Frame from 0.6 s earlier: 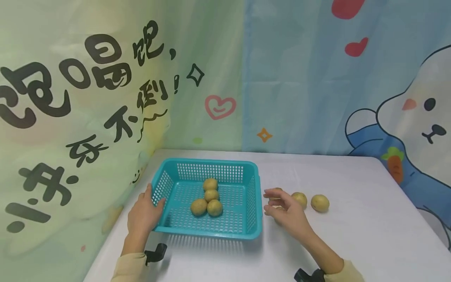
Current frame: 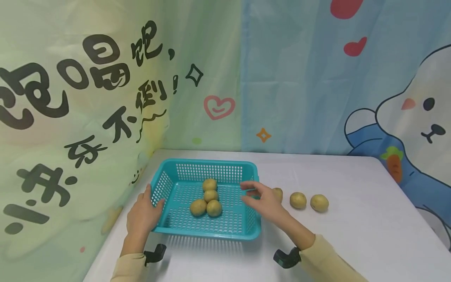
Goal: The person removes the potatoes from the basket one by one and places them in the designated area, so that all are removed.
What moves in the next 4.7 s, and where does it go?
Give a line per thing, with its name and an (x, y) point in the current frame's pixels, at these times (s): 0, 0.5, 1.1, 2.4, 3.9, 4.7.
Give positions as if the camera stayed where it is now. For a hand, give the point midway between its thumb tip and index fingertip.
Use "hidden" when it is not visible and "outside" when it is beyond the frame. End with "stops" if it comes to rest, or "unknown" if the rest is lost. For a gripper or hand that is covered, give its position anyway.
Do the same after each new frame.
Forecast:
yellow potato: (214, 208) (214, 208) (214, 208) (213, 209) (219, 196) (261, 204)
right hand: (246, 189) (230, 180) (223, 176) (218, 205) (224, 195) (262, 201)

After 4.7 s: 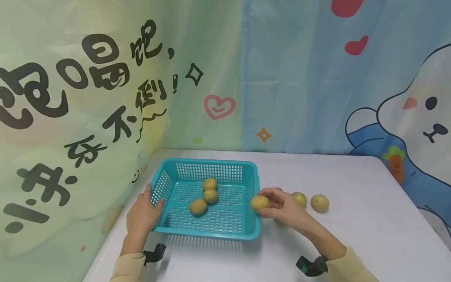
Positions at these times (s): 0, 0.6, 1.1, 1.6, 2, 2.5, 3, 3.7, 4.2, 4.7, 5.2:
yellow potato: (260, 204) (296, 219) (304, 223) stops
right hand: (262, 201) (298, 214) (304, 219) (306, 214) (306, 215) (306, 216) (309, 211) (273, 198) (237, 201) (224, 184) (222, 177)

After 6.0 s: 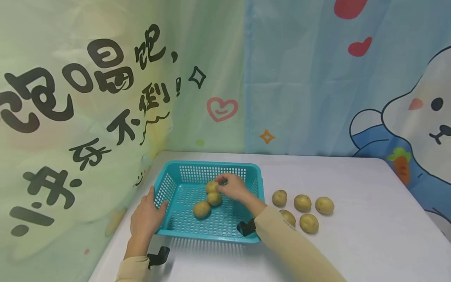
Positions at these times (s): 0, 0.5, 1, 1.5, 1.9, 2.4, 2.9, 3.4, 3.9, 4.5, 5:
yellow potato: (214, 199) (213, 199) (218, 207) (218, 204) (219, 194) (233, 194) (265, 200) (280, 232) (282, 243) (282, 244) (281, 247)
right hand: (221, 183) (219, 195) (219, 207) (219, 204) (220, 195) (234, 192) (266, 198) (282, 228) (282, 240) (283, 243) (292, 238)

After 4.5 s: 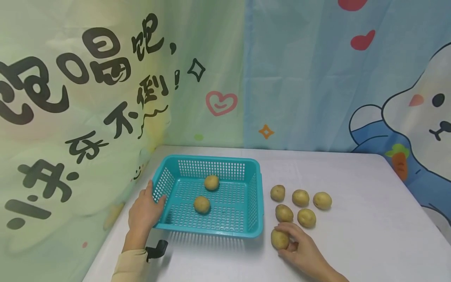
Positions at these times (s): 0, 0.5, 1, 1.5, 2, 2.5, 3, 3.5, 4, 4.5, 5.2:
right hand: (281, 237) (290, 233) (285, 209) (250, 196) (226, 191) (219, 176) (213, 184) (206, 192) (205, 204) (205, 207) (209, 203)

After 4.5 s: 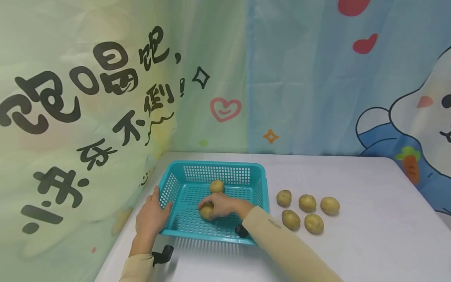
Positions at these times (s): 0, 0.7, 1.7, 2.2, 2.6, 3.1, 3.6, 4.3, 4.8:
large yellow potato: (207, 211) (210, 208) (224, 210) (241, 211) (262, 214) (296, 227) (311, 244) stops
right hand: (211, 212) (214, 208) (226, 210) (243, 209) (263, 211) (296, 222) (311, 237) (315, 243) (320, 240)

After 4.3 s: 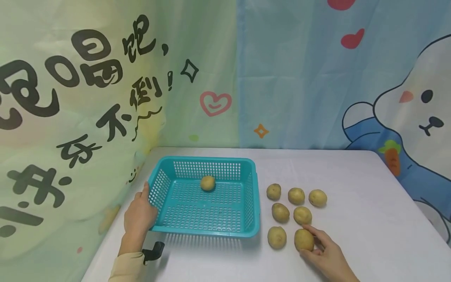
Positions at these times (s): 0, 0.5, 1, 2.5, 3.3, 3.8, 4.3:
right hand: (304, 235) (309, 231) (311, 211) (230, 171) (212, 179) (210, 181) (212, 183)

